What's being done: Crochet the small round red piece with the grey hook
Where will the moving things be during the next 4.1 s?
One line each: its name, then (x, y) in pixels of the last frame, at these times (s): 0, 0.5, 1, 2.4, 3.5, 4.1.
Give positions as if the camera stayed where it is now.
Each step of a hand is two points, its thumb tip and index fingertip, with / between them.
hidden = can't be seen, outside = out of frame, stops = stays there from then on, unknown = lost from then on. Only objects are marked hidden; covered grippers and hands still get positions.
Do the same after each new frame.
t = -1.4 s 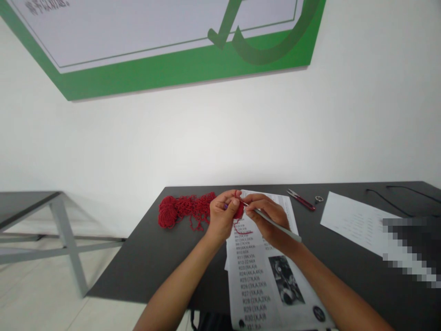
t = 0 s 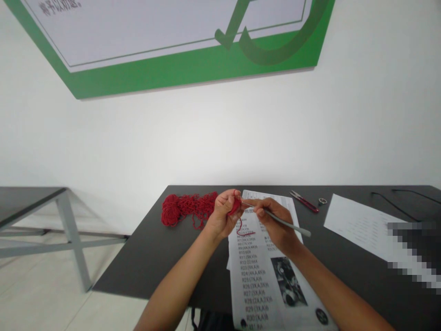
grey crochet hook: (278, 220) (275, 221) (276, 218) (271, 208) (279, 212) (274, 222)
small round red crochet piece: (234, 206) (234, 204) (235, 204) (238, 206) (249, 206) (248, 211)
left hand: (234, 199)/(237, 196) (233, 200)/(237, 196) (235, 199)/(237, 196) (238, 202)/(242, 201) (246, 201)/(248, 200) (251, 206)/(246, 181)
right hand: (256, 211)/(254, 214) (253, 212)/(251, 213) (252, 209)/(251, 209) (263, 199)/(260, 204) (254, 201)/(253, 202) (253, 205)/(248, 205)

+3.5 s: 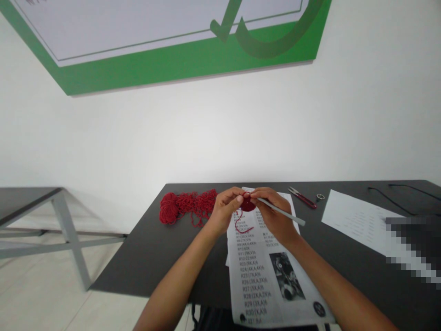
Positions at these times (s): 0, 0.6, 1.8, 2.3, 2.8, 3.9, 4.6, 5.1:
grey crochet hook: (277, 209) (272, 218) (279, 214) (278, 213) (281, 204) (288, 194) (275, 221) (277, 228)
left hand: (244, 198)/(246, 197) (249, 203)/(244, 178) (248, 203)/(247, 179) (249, 202)/(242, 176) (252, 207)/(239, 174) (254, 207)/(242, 174) (250, 202)/(240, 176) (245, 197)/(246, 185)
right hand: (252, 198)/(251, 199) (251, 202)/(246, 202) (256, 199)/(253, 200) (253, 201)/(251, 200) (260, 200)/(255, 197) (267, 193)/(261, 197) (253, 209)/(247, 204) (254, 209)/(246, 203)

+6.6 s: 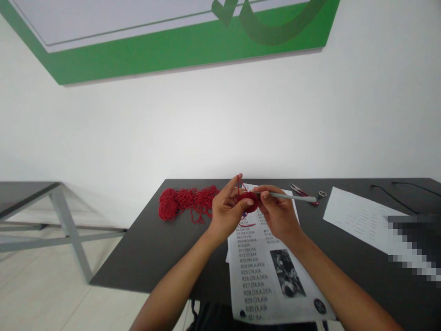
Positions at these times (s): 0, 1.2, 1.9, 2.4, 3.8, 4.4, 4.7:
grey crochet hook: (283, 196) (282, 213) (282, 209) (283, 212) (279, 210) (276, 200) (281, 197)
small round red crochet piece: (248, 201) (242, 203) (238, 205) (238, 198) (233, 202) (241, 199) (244, 200)
left hand: (255, 201)/(242, 172) (243, 191)/(243, 178) (242, 199)/(241, 173) (250, 202)/(242, 170) (236, 202)/(243, 176) (255, 206)/(245, 176) (258, 205)/(244, 176)
right hand: (261, 193)/(258, 190) (255, 202)/(250, 203) (257, 206)/(254, 207) (257, 203)/(253, 206) (259, 206)/(252, 208) (264, 194)/(261, 196) (258, 193)/(255, 189)

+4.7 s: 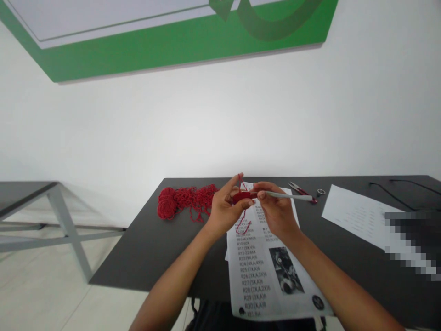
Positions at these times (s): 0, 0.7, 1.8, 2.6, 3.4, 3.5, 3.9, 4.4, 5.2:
grey crochet hook: (280, 195) (288, 194) (268, 222) (276, 209) (274, 195) (278, 197) (267, 230) (275, 210) (273, 202)
left hand: (256, 203)/(243, 174) (257, 200)/(242, 174) (242, 197)/(242, 175) (243, 188)/(234, 171) (247, 194)/(242, 179) (247, 195)/(244, 180) (249, 193)/(247, 182) (240, 189)/(240, 176) (234, 191)/(240, 183)
right hand: (257, 192)/(254, 188) (263, 189)/(260, 192) (247, 206)/(239, 203) (254, 199)/(247, 195) (264, 186)/(259, 192) (261, 189)/(254, 193) (250, 203)/(243, 194) (252, 201)/(250, 202) (262, 195)/(256, 201)

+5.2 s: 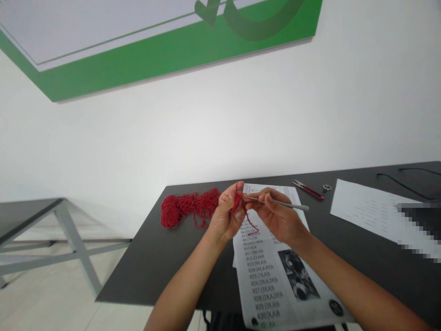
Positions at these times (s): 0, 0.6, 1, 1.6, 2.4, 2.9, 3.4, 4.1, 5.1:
grey crochet hook: (277, 202) (286, 191) (292, 191) (291, 195) (296, 194) (296, 207) (270, 225) (278, 216) (277, 231)
small round red crochet piece: (236, 201) (247, 201) (245, 200) (246, 200) (247, 202) (246, 202) (246, 199) (235, 193) (248, 197)
left hand: (235, 194)/(241, 185) (258, 199)/(245, 180) (257, 198)/(246, 180) (257, 199)/(246, 181) (257, 201)/(247, 182) (255, 200)/(249, 183) (255, 200)/(249, 183) (241, 190)/(236, 178) (252, 200)/(247, 184)
right hand: (264, 196)/(260, 203) (264, 189)/(259, 190) (267, 189)/(263, 193) (264, 190)/(261, 191) (268, 191)/(263, 195) (261, 200)/(258, 200) (257, 208)/(246, 202) (252, 206)/(247, 205) (254, 208)/(244, 201)

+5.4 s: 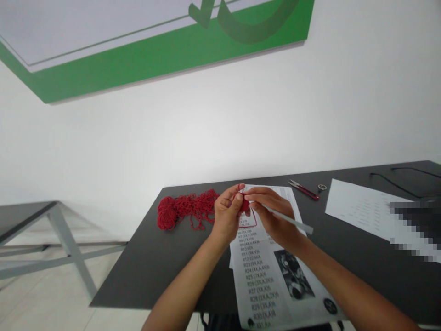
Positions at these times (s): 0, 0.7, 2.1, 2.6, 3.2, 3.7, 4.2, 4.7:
grey crochet hook: (279, 214) (280, 209) (274, 205) (276, 197) (286, 196) (289, 206) (270, 233) (275, 215)
small round red crochet piece: (244, 204) (235, 202) (232, 201) (240, 202) (242, 202) (241, 201) (245, 198) (237, 198)
left hand: (243, 194)/(246, 187) (234, 197)/(237, 183) (230, 197)/(235, 186) (252, 202)/(243, 188) (253, 201)/(244, 186) (251, 202)/(245, 189) (254, 202)/(248, 187) (242, 193)/(238, 184)
right hand: (253, 203)/(245, 201) (254, 205)/(255, 206) (259, 200)/(254, 204) (264, 190)/(260, 192) (260, 191)/(259, 194) (257, 199)/(254, 198) (252, 210)/(243, 200) (248, 204)/(245, 204)

